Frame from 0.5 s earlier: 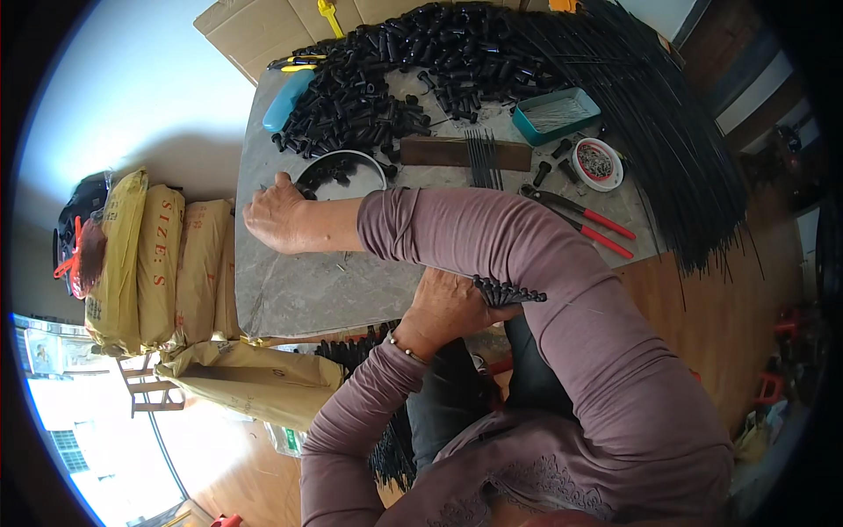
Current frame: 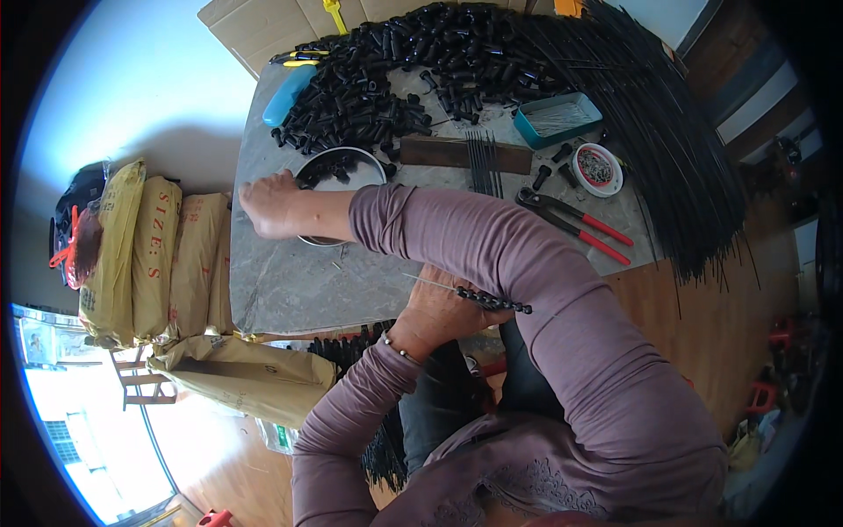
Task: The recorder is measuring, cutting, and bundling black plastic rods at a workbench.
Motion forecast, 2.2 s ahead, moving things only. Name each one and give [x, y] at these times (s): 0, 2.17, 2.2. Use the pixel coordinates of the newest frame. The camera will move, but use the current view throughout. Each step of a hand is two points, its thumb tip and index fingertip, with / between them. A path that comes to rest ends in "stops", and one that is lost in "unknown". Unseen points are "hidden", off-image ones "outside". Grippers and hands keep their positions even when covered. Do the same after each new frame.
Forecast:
bundle of thin black rods: [489, 298] [496, 206] [496, 205]
right hand: [261, 214]/[254, 199] [534, 126]/[524, 114] [534, 126]/[524, 114]

